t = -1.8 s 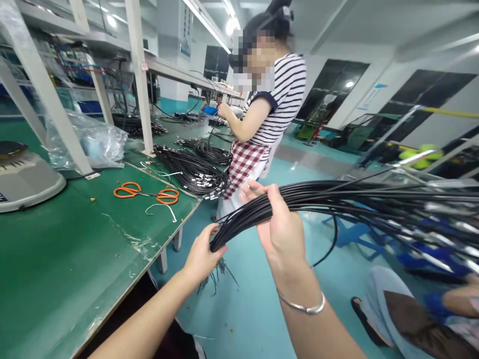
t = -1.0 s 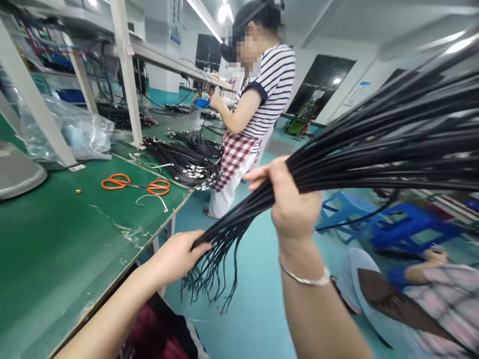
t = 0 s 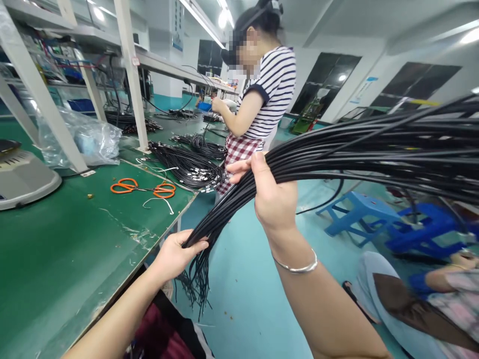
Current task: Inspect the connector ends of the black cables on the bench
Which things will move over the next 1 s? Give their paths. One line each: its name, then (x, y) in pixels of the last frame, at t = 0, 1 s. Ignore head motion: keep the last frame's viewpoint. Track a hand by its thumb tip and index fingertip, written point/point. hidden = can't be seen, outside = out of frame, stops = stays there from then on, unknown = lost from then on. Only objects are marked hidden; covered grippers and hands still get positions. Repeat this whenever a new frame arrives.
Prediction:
bundle of black cables: (284, 165) (186, 133)
left hand: (207, 242)/(207, 242) (213, 180)/(209, 186)
right hand: (257, 152)/(241, 167) (196, 167)/(194, 159)

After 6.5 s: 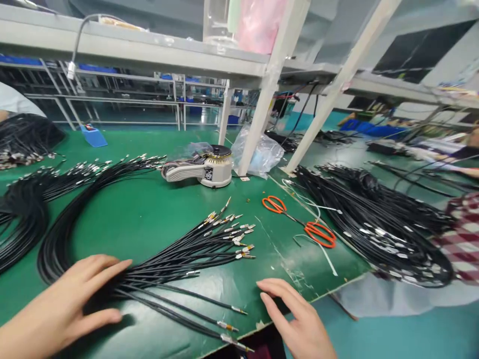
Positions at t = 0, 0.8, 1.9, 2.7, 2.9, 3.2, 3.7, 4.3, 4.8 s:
bundle of black cables: (64, 254) (68, 272) stops
black cable with metal connectors: (187, 323) (213, 288) (176, 311) (172, 326) (164, 340) (147, 322) stops
black cable with metal connectors: (187, 310) (187, 310) (187, 310) (187, 310) (187, 310) (185, 291) (185, 298) (184, 307) (185, 304)
left hand: (115, 315)/(127, 268) (193, 279)/(202, 271) (238, 313)/(232, 338) (229, 350)/outside outside (224, 295)/(221, 304) (228, 306)/(225, 318) (230, 319)/(224, 335) (229, 315)/(224, 333)
right hand: (264, 296)/(258, 287) (256, 307)/(249, 290) (248, 313)/(248, 327) (256, 319)/(249, 330) (252, 308)/(245, 306) (245, 300)/(244, 309) (244, 308)/(242, 314) (242, 314)/(242, 322) (248, 324)/(246, 334)

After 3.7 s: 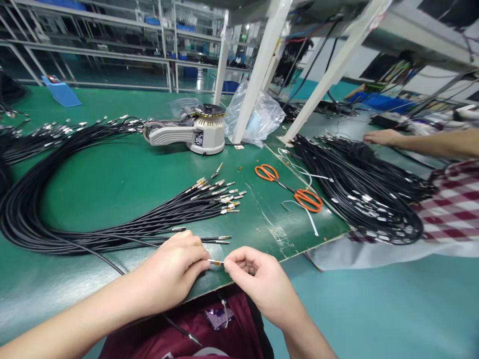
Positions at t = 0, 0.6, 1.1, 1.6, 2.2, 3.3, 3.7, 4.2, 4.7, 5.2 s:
black cable with metal connectors: (168, 254) (167, 262) (168, 260) (167, 265) (161, 270) (160, 276) (131, 273) stops
black cable with metal connectors: hidden hidden hidden hidden (175, 244) (175, 244) (180, 244) (177, 247) (174, 256) (204, 283)
black cable with metal connectors: hidden hidden hidden hidden (175, 240) (175, 240) hidden hidden hidden (184, 254)
left hand: (211, 260)/(208, 270) (212, 270)/(206, 283) (211, 267)/(206, 282) (210, 274)/(200, 292) (210, 279)/(199, 294) (209, 292)/(206, 311) (213, 253)/(216, 256) (222, 249)/(221, 259) (220, 259)/(218, 273) (222, 258)/(223, 258)
right hand: (226, 262)/(224, 267) (224, 266)/(224, 273) (229, 275)/(227, 283) (231, 283)/(227, 295) (222, 272)/(221, 279) (222, 293)/(217, 306) (237, 246)/(233, 247) (234, 249)/(232, 257) (229, 257)/(228, 268) (246, 262)/(239, 258)

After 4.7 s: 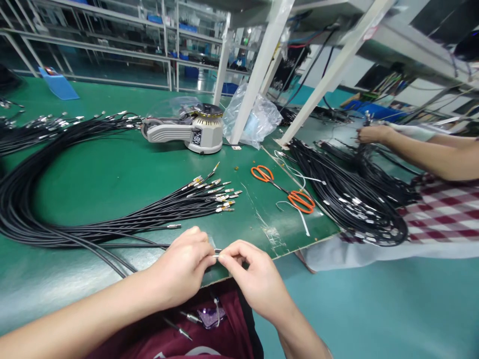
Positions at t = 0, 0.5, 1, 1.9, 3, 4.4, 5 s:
black cable with metal connectors: (168, 251) (197, 278) (197, 278) hidden hidden hidden hidden
black cable with metal connectors: hidden (178, 249) (177, 250) (169, 264) hidden hidden hidden
left hand: (214, 255)/(211, 269) (215, 254)/(217, 255) (219, 253)/(215, 265) (194, 259)/(200, 262) (171, 230)/(170, 242) (230, 232)/(232, 241) (234, 244)/(234, 256)
right hand: (222, 254)/(221, 264) (239, 259)/(232, 255) (231, 251)/(231, 261) (224, 310)/(232, 331) (177, 226)/(176, 232) (243, 229)/(240, 232) (247, 244)/(247, 253)

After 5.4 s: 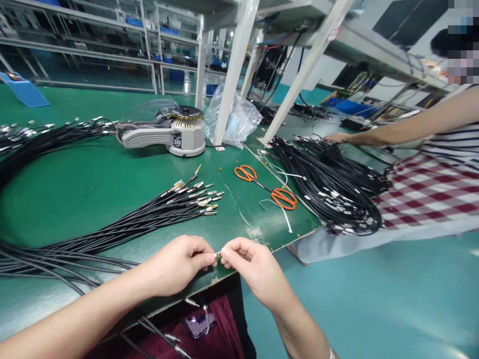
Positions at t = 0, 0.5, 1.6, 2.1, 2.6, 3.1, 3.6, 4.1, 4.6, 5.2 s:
black cable with metal connectors: hidden hidden (181, 219) (184, 245) (185, 254) (183, 254) (193, 274) stops
black cable with metal connectors: hidden hidden hidden hidden hidden hidden (175, 223) (179, 229) (177, 236) (178, 238)
left hand: (215, 256)/(212, 270) (213, 263)/(210, 278) (206, 212)/(206, 216) (220, 244)/(221, 252) (223, 250)/(220, 265) (225, 256)/(223, 270) (204, 221)/(207, 223) (212, 222)/(212, 229) (214, 227)/(213, 239) (215, 232)/(214, 243)
right hand: (222, 250)/(222, 259) (225, 262)/(226, 271) (220, 204)/(218, 210) (232, 239)/(230, 241) (235, 253)/(235, 259) (230, 257)/(232, 265) (232, 231)/(227, 232) (223, 222)/(221, 227) (221, 227)/(220, 233) (220, 231)/(217, 236)

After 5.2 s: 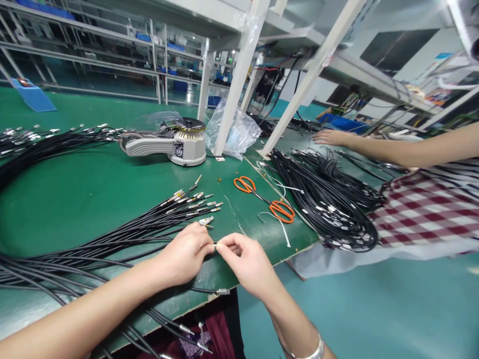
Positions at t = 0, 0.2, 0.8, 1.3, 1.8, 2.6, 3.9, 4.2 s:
black cable with metal connectors: (176, 249) (176, 254) (201, 249) (201, 249) (201, 249) (201, 249) (201, 249) hidden
black cable with metal connectors: hidden hidden (174, 241) (174, 242) (175, 249) (176, 256) (193, 294) (193, 294)
black cable with metal connectors: hidden hidden hidden hidden hidden hidden (178, 231) (182, 246)
left hand: (214, 244)/(212, 256) (213, 248)/(212, 256) (208, 237)/(206, 242) (208, 237)/(209, 245) (212, 245)/(209, 256) (218, 255)/(215, 264) (199, 228)/(199, 232) (212, 238)/(214, 241)
right hand: (218, 244)/(215, 249) (219, 256)/(216, 262) (222, 237)/(220, 242) (219, 238)/(221, 242) (223, 244)/(224, 251) (228, 252)/(226, 258) (225, 223)/(219, 219) (222, 231)/(220, 235)

